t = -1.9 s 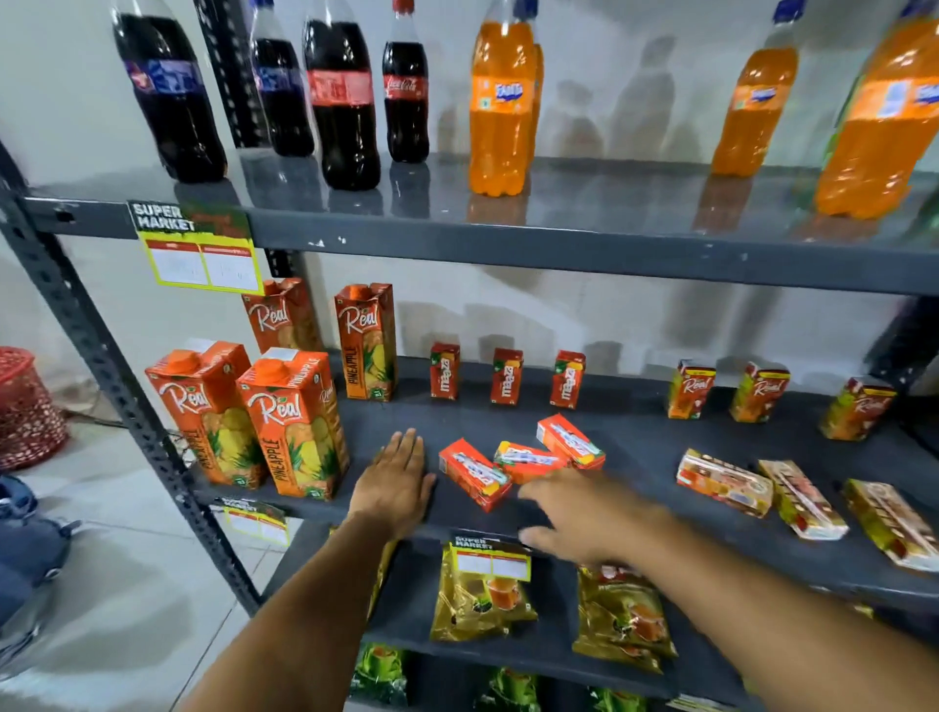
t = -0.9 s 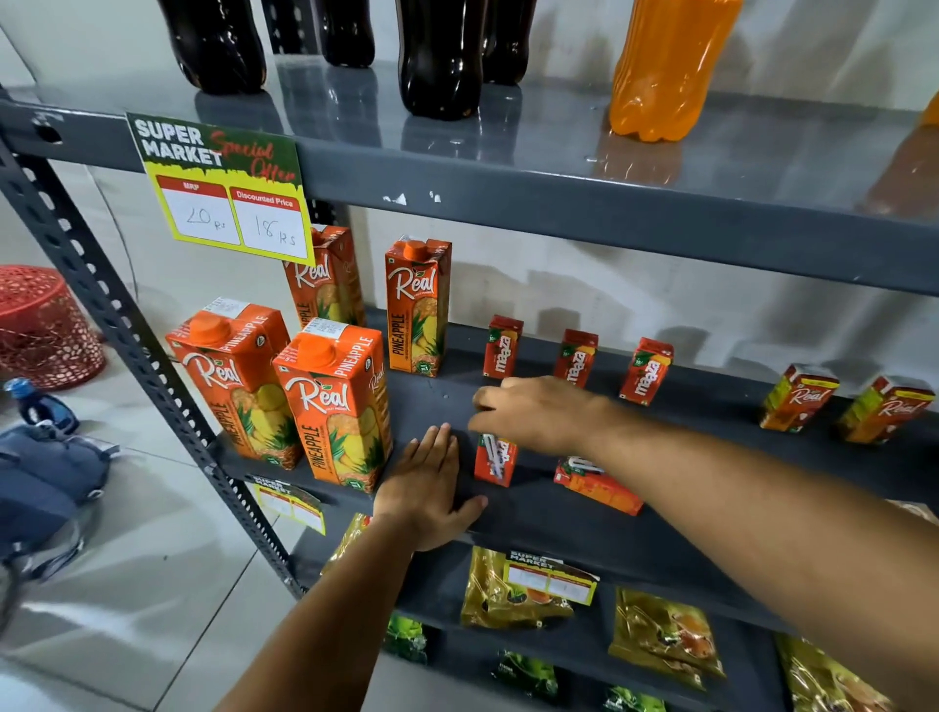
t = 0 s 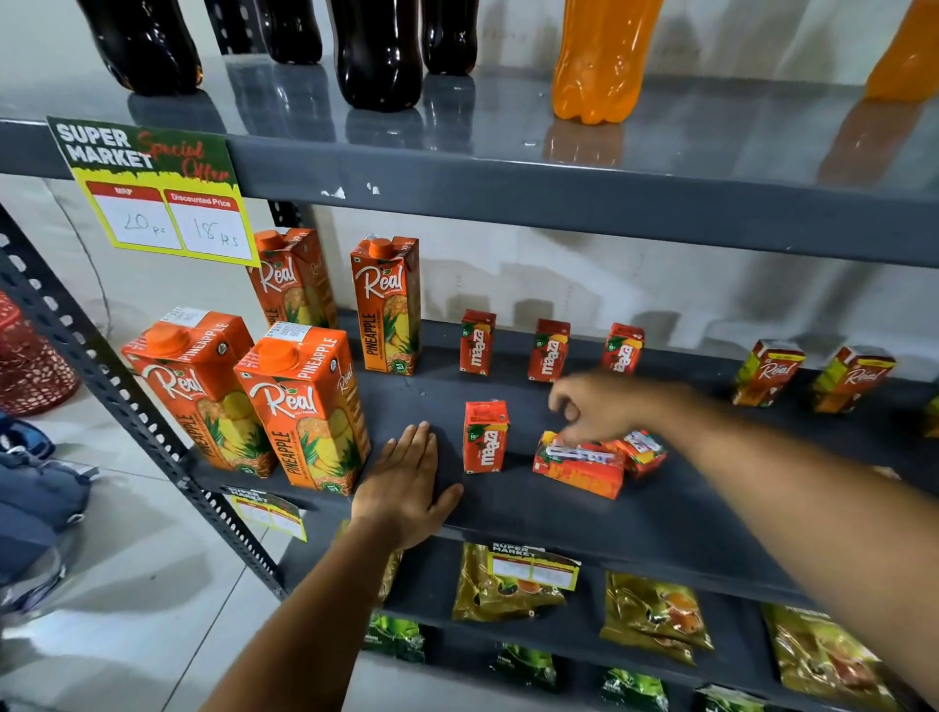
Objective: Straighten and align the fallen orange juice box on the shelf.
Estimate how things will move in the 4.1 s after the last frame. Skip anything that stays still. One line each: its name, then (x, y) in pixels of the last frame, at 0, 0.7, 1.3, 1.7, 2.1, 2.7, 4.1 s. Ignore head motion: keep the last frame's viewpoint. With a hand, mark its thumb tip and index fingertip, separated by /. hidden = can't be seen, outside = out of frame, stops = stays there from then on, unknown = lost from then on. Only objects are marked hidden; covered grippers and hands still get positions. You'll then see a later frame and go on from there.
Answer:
small orange Maaza juice box: (578, 465) (563, 467) (565, 427) (567, 436) (574, 433) (563, 442) (563, 442)
small orange Maaza juice box: (637, 449) (637, 449) (637, 449) (637, 449) (637, 449) (616, 429) (646, 440)
right hand: (555, 439)/(556, 409) (582, 486)/(592, 457) (538, 450)/(582, 433) (544, 462)/(571, 442) (544, 458)/(569, 442) (612, 453)/(632, 419) (631, 391)/(668, 398)

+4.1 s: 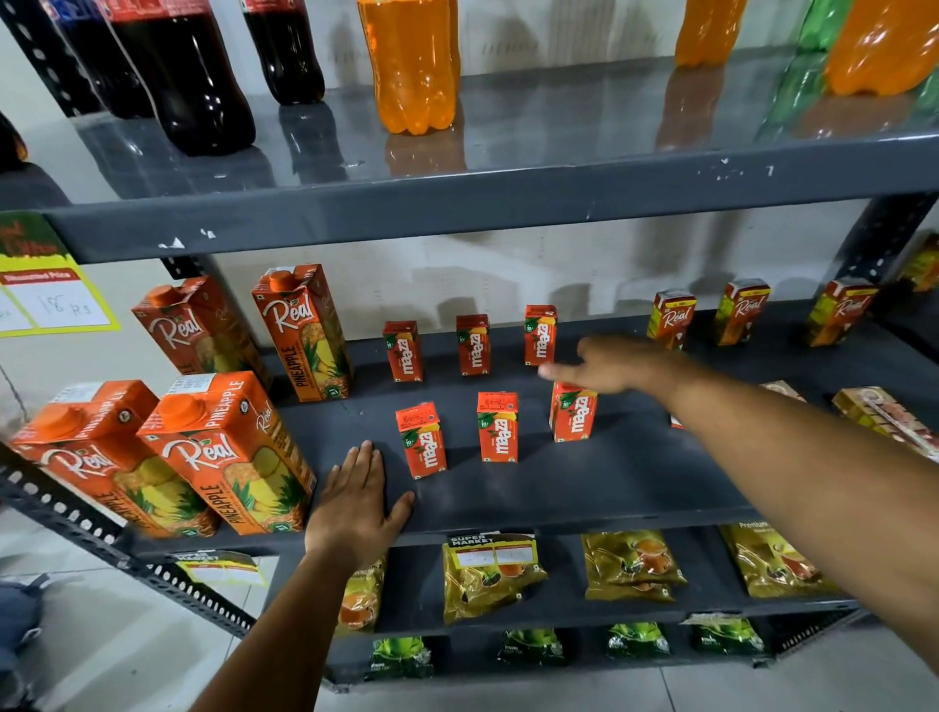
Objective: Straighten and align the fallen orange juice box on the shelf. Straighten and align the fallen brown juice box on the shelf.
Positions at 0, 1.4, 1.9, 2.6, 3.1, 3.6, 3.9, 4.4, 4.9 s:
small brown Real juice box: (678, 420) (759, 371) (739, 383) (722, 383) stops
small brown Real juice box: (782, 393) (782, 393) (782, 393) (794, 422) (797, 392) (797, 394) (815, 388) (803, 382) (805, 383)
left hand: (407, 488)/(371, 444) (690, 475)/(648, 430) stops
right hand: (545, 364)/(584, 363) (693, 395)/(741, 360) (729, 384)/(701, 358) (766, 430)/(781, 398) (829, 377)/(793, 364) (832, 364)/(765, 360) (805, 380)/(826, 355) (777, 366)/(814, 340) (903, 468)/(927, 447)

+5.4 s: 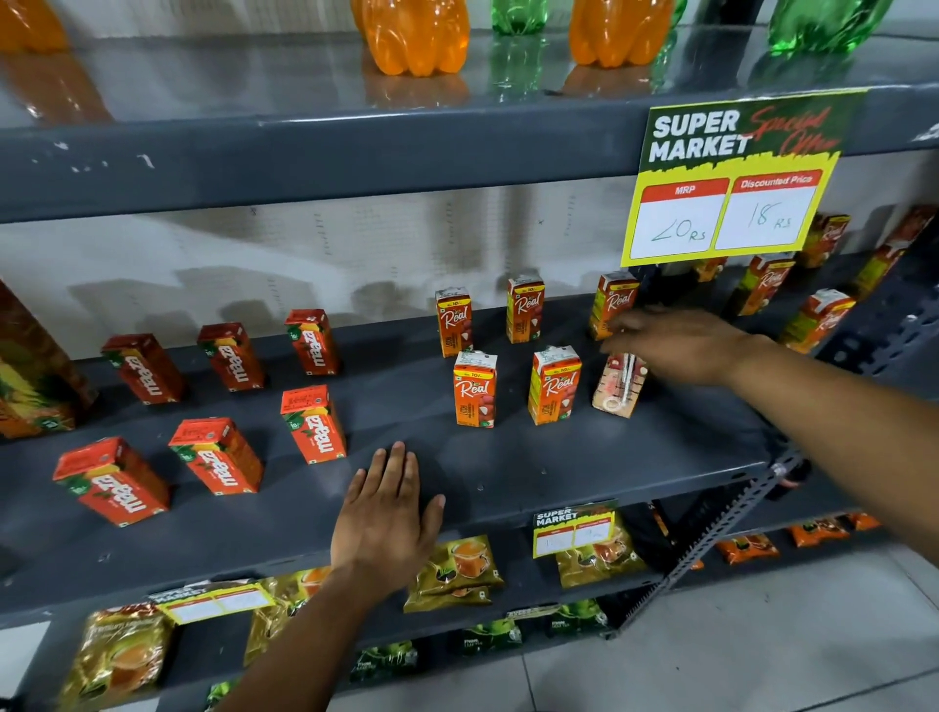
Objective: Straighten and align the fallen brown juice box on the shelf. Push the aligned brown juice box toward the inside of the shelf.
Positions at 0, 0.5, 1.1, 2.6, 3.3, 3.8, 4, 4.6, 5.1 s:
small brown Real juice box: (475, 389) (475, 389) (475, 389) (516, 391) (564, 448) stops
small brown Real juice box: (555, 385) (555, 385) (555, 385) (557, 384) (613, 441) stops
small brown Real juice box: (621, 382) (629, 385) (645, 386) (605, 368) (670, 428) (664, 429) stops
left hand: (435, 492)/(406, 446) (436, 495)/(407, 449) (433, 493)/(405, 448) (546, 427)/(516, 384) (602, 487)/(555, 430) (604, 485)/(545, 432) (606, 485)/(548, 433) (583, 510)/(544, 421) (557, 500)/(526, 436)
right hand: (651, 359)/(601, 344) (605, 364)/(651, 349) (600, 351)/(640, 354) (573, 427)/(568, 379) (625, 486)/(613, 429) (623, 484)/(614, 427) (625, 484)/(614, 430) (676, 487)/(660, 391) (669, 479)/(665, 420)

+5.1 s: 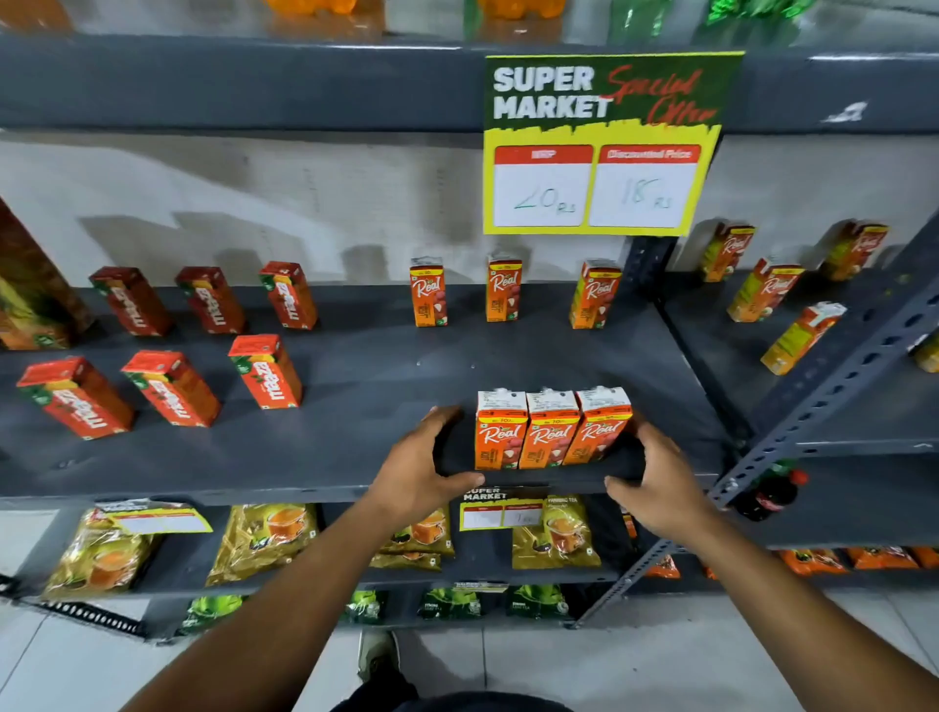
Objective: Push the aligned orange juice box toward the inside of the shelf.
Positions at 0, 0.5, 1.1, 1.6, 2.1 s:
small orange Maaza juice box: (75, 396) (75, 396) (99, 391) (138, 392) (109, 438)
small orange Maaza juice box: (170, 388) (170, 388) (170, 388) (172, 386) (149, 435)
small orange Maaza juice box: (266, 370) (266, 370) (247, 379) (220, 381) (202, 432)
left hand: (484, 478)/(467, 411) (160, 470)/(100, 438) (140, 419)/(132, 361) (154, 408)/(164, 376) (137, 478)/(146, 427)
right hand: (607, 476)/(617, 416) (414, 539)/(396, 506) (228, 423)/(236, 385) (200, 428)/(211, 389) (176, 479)/(173, 441)

